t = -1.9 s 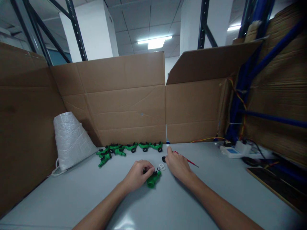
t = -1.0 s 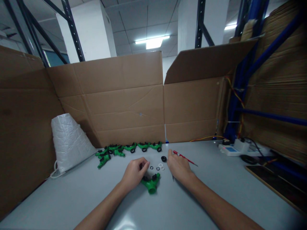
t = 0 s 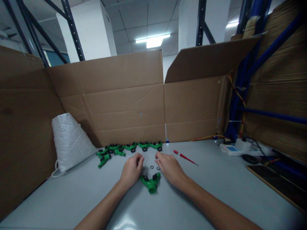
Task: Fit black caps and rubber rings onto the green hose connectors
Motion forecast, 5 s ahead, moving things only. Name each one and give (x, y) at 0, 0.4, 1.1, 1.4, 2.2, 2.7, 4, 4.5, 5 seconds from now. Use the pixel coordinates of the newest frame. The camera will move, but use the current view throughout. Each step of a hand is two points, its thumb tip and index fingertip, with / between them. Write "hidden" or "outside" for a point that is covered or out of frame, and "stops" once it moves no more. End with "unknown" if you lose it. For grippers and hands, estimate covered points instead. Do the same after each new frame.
green Y-shaped hose connector: (152, 183) (152, 183) (152, 183) (152, 183) (152, 183) (152, 182) (151, 176) (148, 163) (142, 157)
left hand: (143, 158)/(143, 163) (141, 157)/(142, 158) (146, 160)/(146, 161) (151, 164)/(151, 168) (153, 167)/(152, 171) (159, 182)/(155, 176) (158, 177)/(154, 178) (148, 156)/(147, 168) (141, 149)/(144, 162)

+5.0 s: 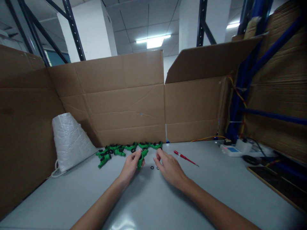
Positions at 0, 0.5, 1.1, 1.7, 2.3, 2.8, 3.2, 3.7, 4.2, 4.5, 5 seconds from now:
green Y-shaped hose connector: (142, 157) (140, 155) (140, 155) (139, 155) (140, 155) (138, 154) (137, 155) (136, 154) (140, 154) (142, 154) (142, 156)
left hand: (141, 150)/(144, 162) (139, 148)/(143, 150) (140, 148)/(142, 150) (139, 149)/(142, 150) (139, 149)/(140, 149) (138, 149)/(138, 148) (136, 149)/(136, 148) (132, 148)/(133, 146) (140, 152)/(137, 146) (140, 152)/(139, 147) (141, 151)/(140, 149)
right hand: (157, 158)/(157, 161) (154, 160)/(154, 159) (154, 160)/(153, 159) (156, 158)/(154, 159) (155, 158)/(153, 157) (155, 159)/(150, 156) (155, 159)/(149, 156) (153, 161)/(151, 158) (154, 160)/(149, 156) (154, 160)/(148, 155) (154, 159)/(151, 162)

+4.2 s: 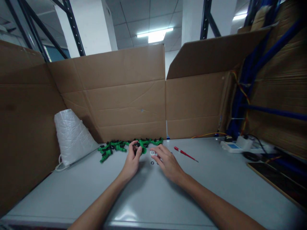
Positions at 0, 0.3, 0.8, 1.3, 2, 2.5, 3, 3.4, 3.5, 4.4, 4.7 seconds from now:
green Y-shaped hose connector: (141, 149) (142, 150) (142, 152) (142, 151) (144, 153) (145, 155) stops
left hand: (140, 147)/(138, 142) (140, 147)/(140, 143) (141, 147)/(141, 144) (141, 147)/(140, 144) (143, 148)/(143, 146) (145, 149)/(144, 148) (146, 150)/(145, 148) (147, 150)/(145, 148) (147, 150)/(145, 148) stops
right hand: (154, 156)/(149, 152) (154, 156)/(148, 150) (154, 154)/(151, 157) (154, 153)/(155, 155) (153, 154)/(153, 157) (155, 152)/(153, 155) (154, 153)/(154, 155) (154, 155)/(153, 157) (153, 155)/(152, 157) stops

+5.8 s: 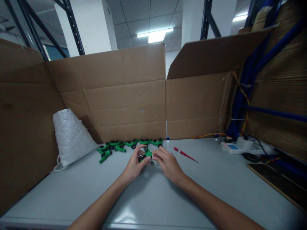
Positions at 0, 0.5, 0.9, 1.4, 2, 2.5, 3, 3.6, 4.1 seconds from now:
left hand: (151, 157)/(147, 147) (151, 158)/(147, 148) (150, 155)/(147, 148) (146, 151)/(149, 147) (148, 154)/(148, 148) (148, 155)/(147, 148) (151, 157)/(148, 150) (153, 160)/(150, 151) (154, 161)/(152, 153)
right hand: (155, 157)/(153, 160) (156, 157)/(153, 161) (154, 155)/(154, 158) (153, 153)/(156, 151) (150, 157)/(152, 153) (150, 157)/(151, 153) (152, 158)/(151, 156) (153, 159)/(152, 157) (152, 160)/(155, 158)

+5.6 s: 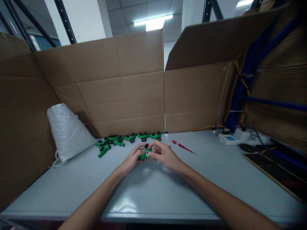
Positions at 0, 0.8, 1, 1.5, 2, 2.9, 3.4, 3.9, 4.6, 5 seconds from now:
green Y-shaped hose connector: hidden (146, 154) (146, 154) (146, 154) (147, 152) (148, 153) (148, 153) (149, 153) (147, 145) (146, 145)
white rubber ring: (148, 154) (148, 154) (148, 154) (148, 153) hidden hidden (150, 152) (152, 152) (150, 145) (149, 143)
right hand: (148, 155)/(149, 151) (148, 156)/(151, 155) (149, 156)/(151, 156) (148, 154)/(150, 154) (148, 152)/(148, 148) (149, 153)/(149, 150) (149, 151)/(148, 149) (150, 152)/(150, 150) (149, 150)/(150, 144) (151, 148)/(148, 141)

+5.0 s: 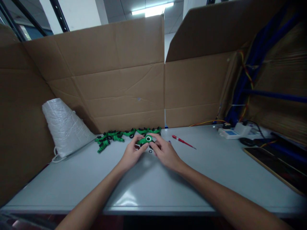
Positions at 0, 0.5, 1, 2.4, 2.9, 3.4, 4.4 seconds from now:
green Y-shaped hose connector: (146, 141) (146, 144) (146, 144) (149, 147) (148, 146) (149, 144) (148, 144)
left hand: (148, 145)/(146, 140) (150, 149)/(149, 140) (148, 148)/(147, 143) (151, 152)/(150, 149) (151, 151)/(149, 146) (149, 150)/(150, 144) (148, 148)/(149, 142)
right hand: (151, 144)/(147, 137) (149, 144)/(147, 140) (149, 143)/(147, 138) (152, 145)/(151, 144) (153, 144)/(149, 142) stops

